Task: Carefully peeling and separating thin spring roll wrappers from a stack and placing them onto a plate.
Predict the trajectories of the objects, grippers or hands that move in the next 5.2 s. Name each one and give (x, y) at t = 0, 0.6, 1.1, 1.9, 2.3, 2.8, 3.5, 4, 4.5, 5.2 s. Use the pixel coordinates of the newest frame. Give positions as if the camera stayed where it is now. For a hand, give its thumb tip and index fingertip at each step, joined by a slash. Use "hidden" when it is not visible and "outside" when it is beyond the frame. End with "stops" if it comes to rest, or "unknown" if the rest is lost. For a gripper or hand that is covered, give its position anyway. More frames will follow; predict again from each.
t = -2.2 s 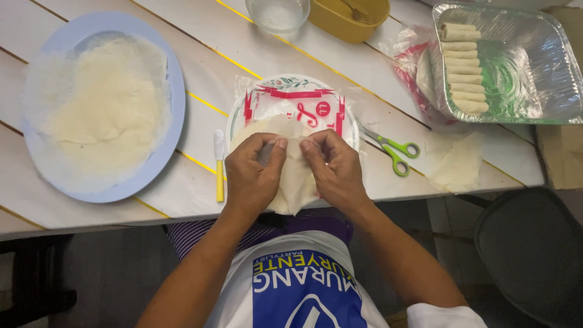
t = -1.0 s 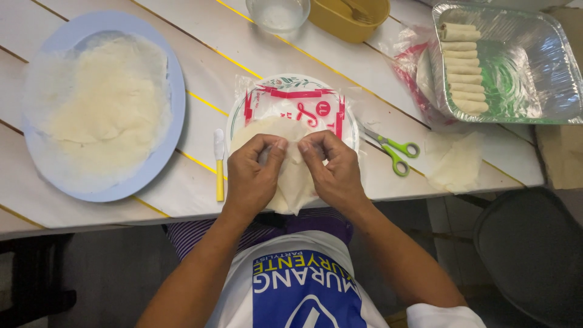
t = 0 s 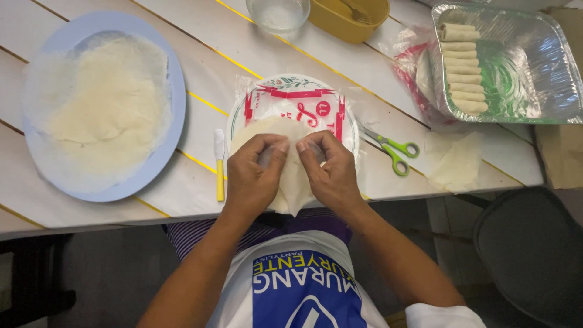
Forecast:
thin spring roll wrapper: (292, 171) (294, 164) (293, 166) (290, 170) (289, 169) (290, 171) (287, 167) (291, 165) (297, 162) (280, 159)
left hand: (284, 142)/(287, 141) (281, 136)/(287, 136) (285, 138)/(289, 139) (291, 148)/(284, 141) (280, 144)/(281, 146) (284, 147)/(285, 148) (275, 139)/(278, 139) (275, 167)/(267, 138) (286, 154)/(282, 133) (223, 178)/(209, 166)
right hand: (302, 142)/(301, 146) (299, 136)/(300, 142) (296, 139)/(296, 138) (292, 148)/(292, 149) (294, 146)/(293, 150) (293, 146)/(290, 145) (288, 134)/(284, 139) (302, 129)/(297, 130) (312, 132)/(314, 119) (296, 130)/(296, 117)

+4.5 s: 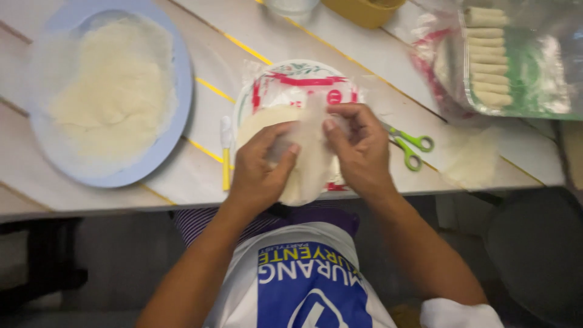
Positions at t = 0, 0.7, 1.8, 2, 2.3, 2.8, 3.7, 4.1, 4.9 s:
thin spring roll wrapper: (308, 153) (291, 150) (286, 149) (286, 152) (279, 159) (277, 161) (277, 160) (275, 162) (279, 169)
small yellow-handled knife: (226, 154) (223, 149) (249, 184) (231, 172) (217, 160) (211, 148) (217, 153) (218, 155) (221, 151)
left hand: (297, 144)/(294, 123) (231, 166)/(216, 154) (258, 199)/(260, 181) (241, 188)/(243, 168) (222, 172)/(231, 157) (221, 152)/(217, 160) (229, 158)/(231, 162) (228, 157)/(226, 167) (230, 149)/(239, 152)
right hand: (325, 122)/(329, 108) (309, 120)/(310, 105) (299, 127)/(300, 119) (296, 136)/(296, 124) (280, 143)/(280, 132) (280, 148)/(276, 139) (279, 147)/(276, 138) (274, 149)/(271, 139) (283, 165)/(255, 128)

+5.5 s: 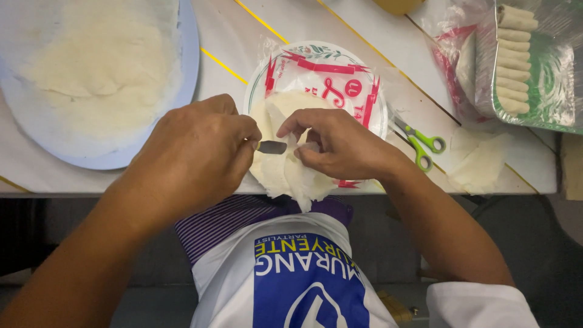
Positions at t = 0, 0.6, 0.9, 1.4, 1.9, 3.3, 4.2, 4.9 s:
small yellow-handled knife: (252, 145) (254, 154) (252, 154) (256, 160) (256, 160) (248, 150) (219, 156) (222, 153)
left hand: (246, 141)/(249, 152) (250, 152)/(240, 167) (247, 150)/(237, 165) (249, 161)/(238, 174) (248, 157)/(236, 173) (243, 145)/(247, 157) (209, 155)/(218, 153) (273, 162)/(254, 128)
right hand: (301, 150)/(281, 139) (287, 148)/(278, 142) (285, 147)/(279, 145) (288, 148)/(282, 141) (287, 146)/(282, 142) (289, 137)/(285, 134) (305, 128)/(301, 125) (302, 139)/(295, 129)

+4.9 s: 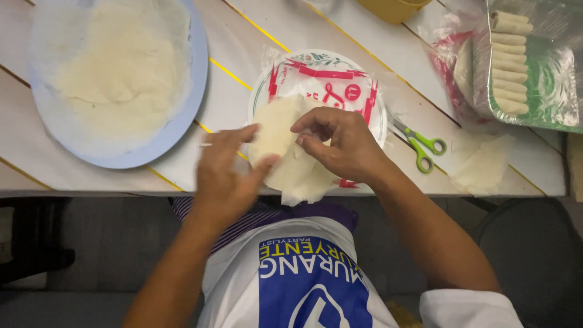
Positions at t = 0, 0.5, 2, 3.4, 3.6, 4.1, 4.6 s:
thin spring roll wrapper: (297, 159) (308, 158) (324, 154) (332, 158) stops
left hand: (275, 159)/(256, 128) (302, 141)/(303, 144) (317, 133)/(320, 138) (333, 136)/(331, 134) (334, 136)/(330, 137) (329, 133)/(326, 136) (329, 134)/(325, 137)
right hand: (302, 138)/(295, 129) (314, 141)/(313, 95) (324, 153)/(324, 138) (333, 150)/(332, 147) (340, 140)/(336, 136) stops

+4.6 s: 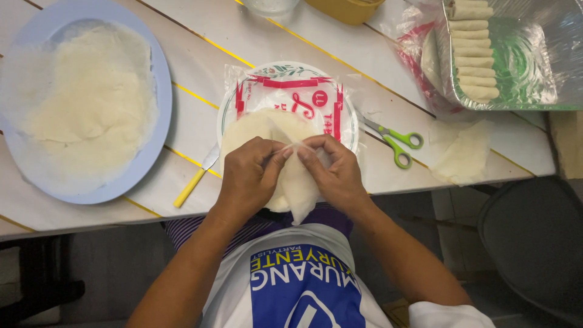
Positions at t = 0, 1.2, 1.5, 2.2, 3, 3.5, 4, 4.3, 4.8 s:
left hand: (289, 147)/(288, 150) (288, 142)/(289, 145) (289, 140)/(290, 146) (298, 144)/(298, 144) (299, 153)/(295, 146) (294, 152)/(295, 147) (290, 145)/(291, 147) (293, 146)/(292, 149) (282, 145)/(284, 148)
right hand: (301, 147)/(299, 146) (306, 145)/(302, 151) (291, 157)/(296, 149) (307, 141)/(302, 141) (305, 151)/(299, 154) (301, 153)/(296, 155) (307, 153)/(303, 157) (302, 151)/(301, 147) (299, 156)/(299, 155)

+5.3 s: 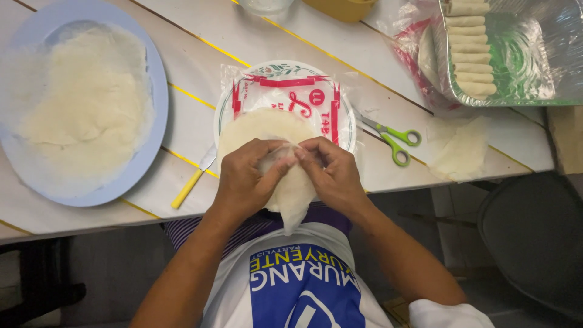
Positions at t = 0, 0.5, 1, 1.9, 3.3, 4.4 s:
left hand: (292, 156)/(287, 146) (294, 153)/(289, 146) (285, 146)/(284, 146) (278, 147)/(276, 150) (291, 142)/(286, 147) (290, 152)/(285, 160)
right hand: (297, 151)/(293, 152) (299, 156)/(301, 156) (301, 154)/(299, 159) (300, 147)/(296, 158) (295, 148)/(297, 149) (304, 139)/(302, 145)

